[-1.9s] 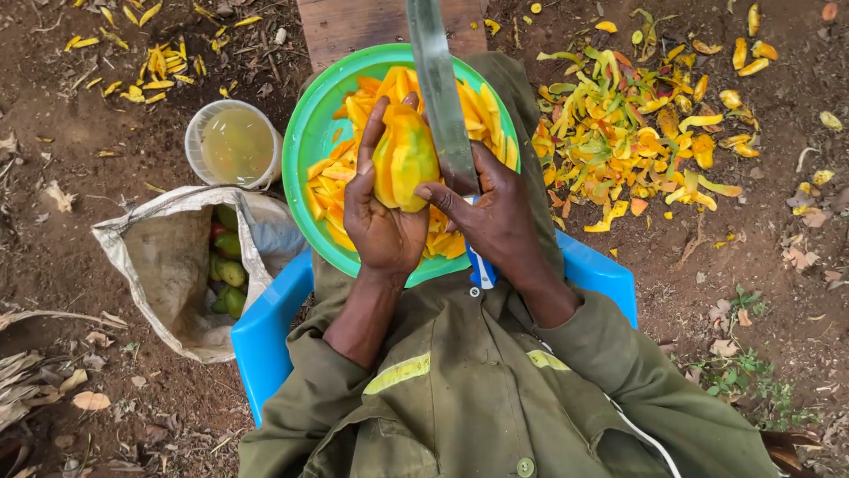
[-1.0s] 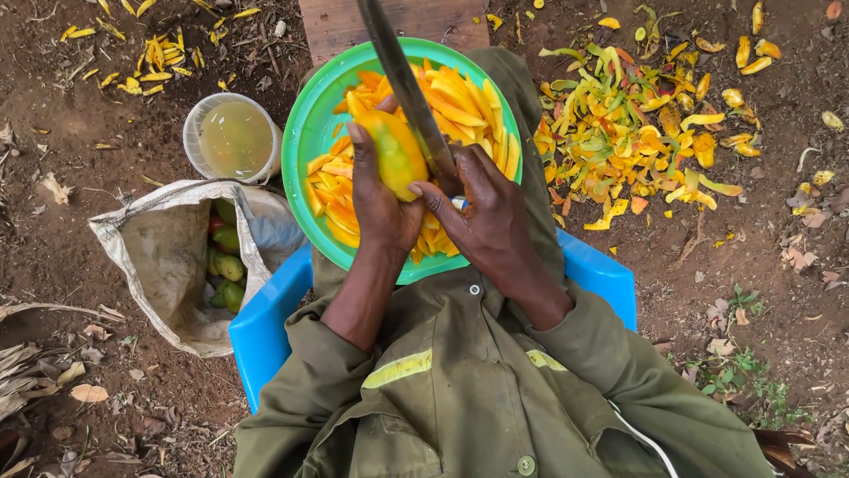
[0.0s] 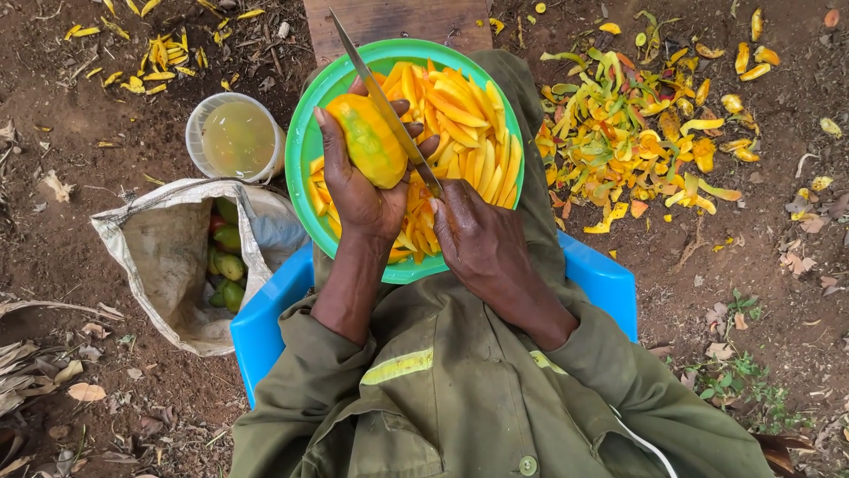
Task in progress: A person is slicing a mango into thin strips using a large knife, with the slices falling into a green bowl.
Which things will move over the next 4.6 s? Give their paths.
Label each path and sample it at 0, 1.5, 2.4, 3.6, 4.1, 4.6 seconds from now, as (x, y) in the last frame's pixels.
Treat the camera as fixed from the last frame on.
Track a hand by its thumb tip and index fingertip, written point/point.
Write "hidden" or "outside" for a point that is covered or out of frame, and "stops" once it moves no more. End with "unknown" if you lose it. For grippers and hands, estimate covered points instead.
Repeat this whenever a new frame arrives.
peeled mango: (369, 139) (384, 137) (381, 144) (385, 152) stops
large knife with blue handle: (414, 155) (422, 169) (419, 171) (433, 162) (438, 171) (445, 169)
left hand: (317, 116)/(369, 84) (338, 112)/(392, 73) (340, 125)/(385, 85) (373, 127)/(384, 97) (373, 124)/(386, 98) (372, 124)/(376, 93)
right hand: (434, 204)/(440, 192) (436, 227)/(445, 205) (432, 220)/(434, 194) (448, 213)/(444, 186) (444, 216)/(443, 232) (451, 212)/(452, 228)

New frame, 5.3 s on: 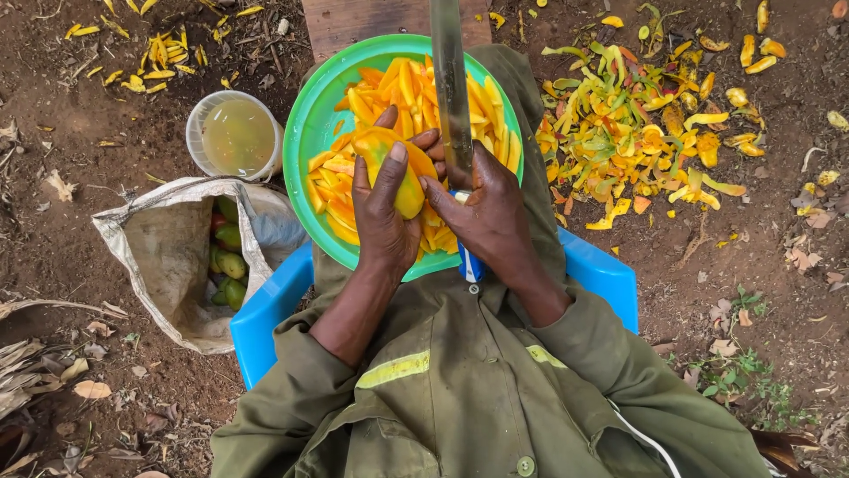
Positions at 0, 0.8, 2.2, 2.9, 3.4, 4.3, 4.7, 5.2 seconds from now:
peeled mango: (393, 170) (317, 143) (346, 134) (361, 138) (379, 140) (362, 147) (364, 147) (382, 158)
large knife with blue handle: (456, 133) (427, 141) (395, 171) (407, 180) (415, 178) (423, 178) (448, 144) (459, 136)
left hand: (400, 151)/(391, 112) (273, 123)/(302, 79) (301, 110)/(334, 61) (321, 114)/(358, 66) (335, 123)/(374, 68) (334, 117)/(351, 85) (344, 121)/(350, 84) (379, 132)/(374, 90)
right hand: (419, 178)/(432, 155) (406, 203)/(419, 176) (415, 228)/(428, 225) (432, 240)/(438, 214) (430, 231)/(436, 193) (429, 223)/(456, 235) (422, 197)/(440, 186) (421, 174)/(428, 141)

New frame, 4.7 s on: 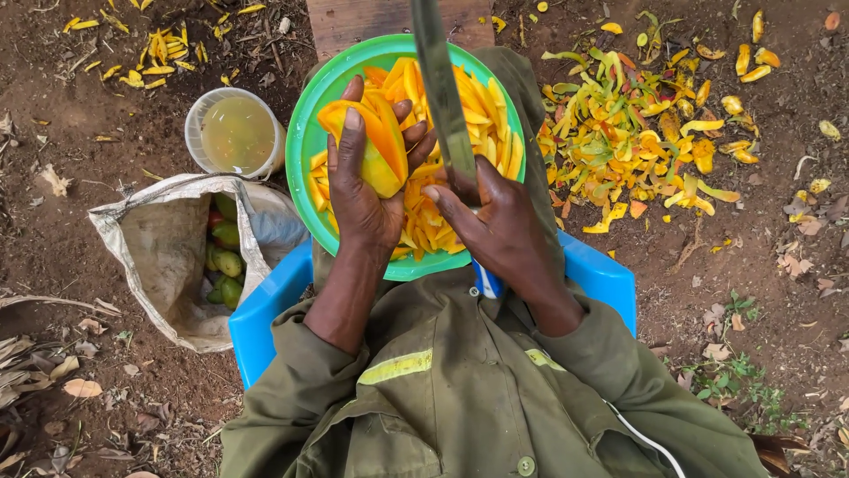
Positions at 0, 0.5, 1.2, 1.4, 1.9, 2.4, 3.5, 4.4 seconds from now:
peeled mango: (371, 145) (389, 156) (250, 137) (253, 140) (326, 127) (361, 133) (349, 123) (355, 133)
large knife with blue handle: (455, 143) (466, 136) (409, 167) (390, 168) (371, 164) (395, 155) (394, 166) (398, 180)
left hand: (353, 118)/(358, 83) (388, 130)/(383, 89) (201, 117)/(198, 69) (206, 120)/(209, 72) (272, 104)/(312, 56) (317, 104)/(348, 58) (297, 101)/(334, 57) (311, 110)/(349, 67)
right hand: (428, 196)/(446, 185) (427, 173)/(435, 140) (408, 227)/(413, 203) (390, 218)/(410, 209) (403, 223)/(404, 203) (411, 205)/(423, 197) (419, 222)/(428, 219) (426, 242)/(431, 218)

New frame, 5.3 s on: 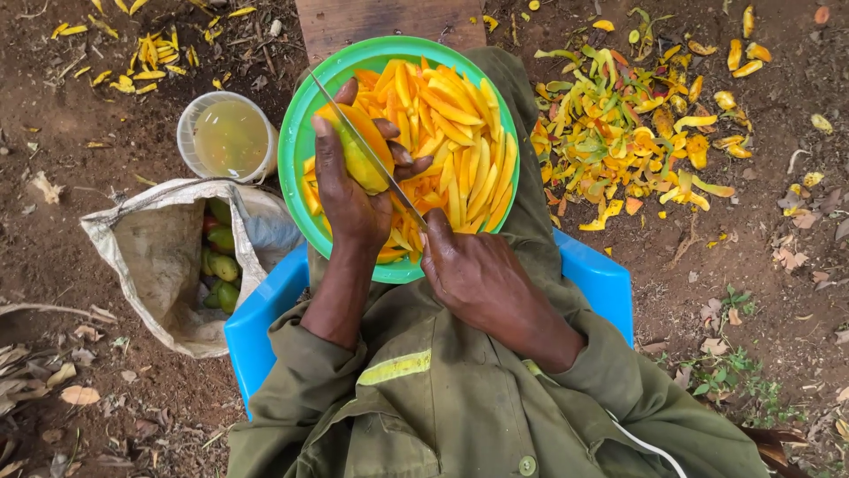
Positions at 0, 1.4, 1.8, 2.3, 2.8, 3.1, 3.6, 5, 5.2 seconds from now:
peeled mango: (357, 146) (386, 156) (387, 157) (388, 160) (375, 161) (368, 156) (366, 156) (236, 153) (242, 154)
large knife with blue handle: (402, 197) (410, 178) (408, 170) (407, 173) (410, 175) (418, 177) (427, 176) (357, 170) (365, 171)
left hand: (319, 126)/(356, 86) (352, 133)/(388, 95) (356, 142)/(381, 94) (380, 141)/(382, 100) (350, 136)/(381, 113) (340, 132)/(360, 108) (336, 123)/(351, 94) (192, 140)/(198, 85) (203, 142)/(211, 86)
right hand: (426, 248)/(430, 221) (418, 225)/(427, 192) (419, 214)/(421, 184) (415, 215)/(420, 185) (422, 221)/(419, 213) (428, 216)/(427, 225) (436, 213)/(439, 223) (361, 225)/(385, 209) (367, 222)/(389, 207)

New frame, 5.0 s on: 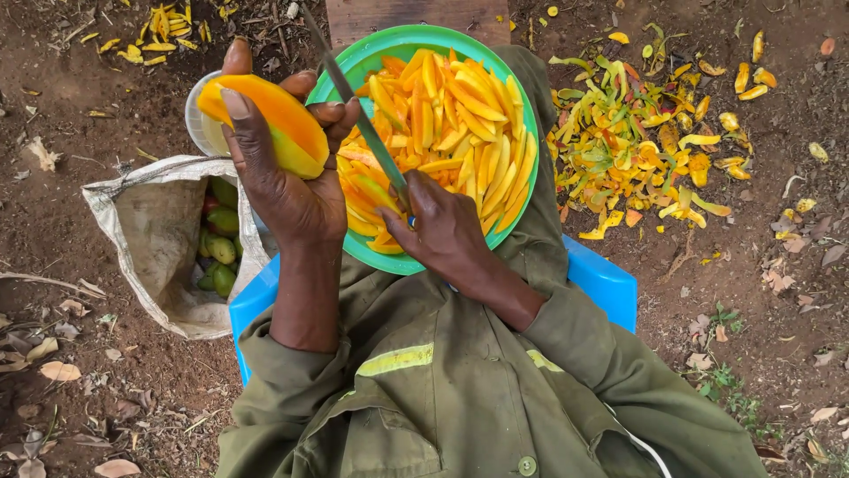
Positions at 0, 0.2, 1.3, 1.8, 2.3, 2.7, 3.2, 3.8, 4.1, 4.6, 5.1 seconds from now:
peeled mango: (269, 125) (276, 126) (373, 111) (380, 119) (392, 126) (394, 129) (395, 128) (384, 134) (385, 132) (406, 142) (414, 143)
large knife with blue handle: (382, 155) (390, 156) (411, 159) (412, 165) (421, 178) (423, 182) (423, 178) (438, 180) (458, 158) (462, 126) (470, 123)
left hand: (232, 105)/(235, 53) (243, 108)/(248, 55) (328, 89)/(350, 34) (342, 97)/(369, 46) (361, 103)/(383, 59) (364, 105)/(386, 59) (370, 111)/(385, 65) (383, 110)/(392, 79) (380, 110)/(378, 78) (435, 124)/(410, 92) (451, 127)/(415, 86)
right hand: (381, 211)/(406, 197) (388, 208)/(411, 195) (434, 221)/(446, 218) (437, 234)/(446, 207) (436, 234)/(446, 200) (438, 235)/(449, 206) (437, 224)/(447, 203) (452, 221)/(452, 222) (463, 214)/(462, 215) (436, 174)/(441, 147) (453, 167)/(457, 143)

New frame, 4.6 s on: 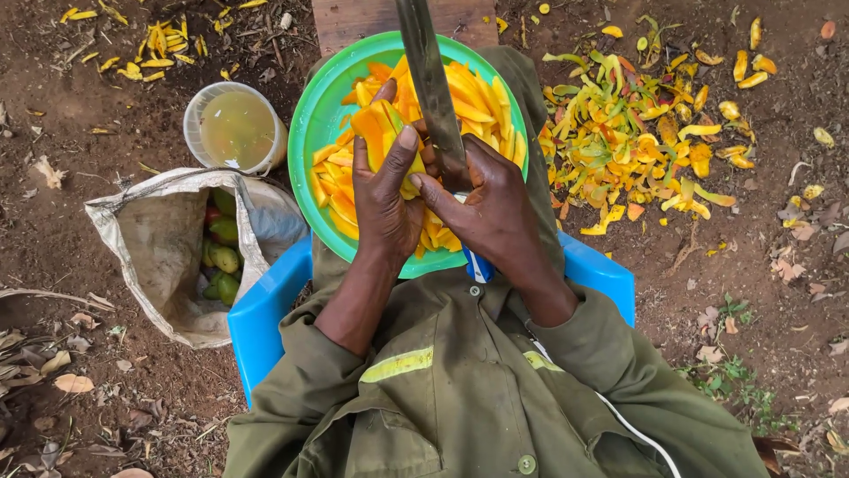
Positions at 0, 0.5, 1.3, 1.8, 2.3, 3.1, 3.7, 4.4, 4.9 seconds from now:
peeled mango: (390, 149) (397, 149) (263, 131) (252, 139) (310, 132) (397, 155) (390, 155) (380, 152) (382, 148)
large knife with blue handle: (444, 130) (452, 127) (440, 141) (368, 158) (418, 143) (442, 126) (440, 129) (445, 126) (422, 127)
left hand: (416, 130)/(392, 99) (431, 132)/(396, 93) (273, 109)/(232, 72) (257, 116)/(218, 76) (264, 116)/(291, 63) (370, 135)/(388, 95) (383, 138)/(384, 97) (407, 140)/(371, 103) (362, 133)/(374, 100)
right hand: (421, 179)/(425, 152) (438, 172)/(441, 147) (429, 196)/(431, 179) (375, 209)/(396, 197) (412, 191)/(447, 199) (416, 185)/(426, 141) (413, 179)/(415, 152) (423, 173)/(423, 144) (411, 185)/(418, 156)

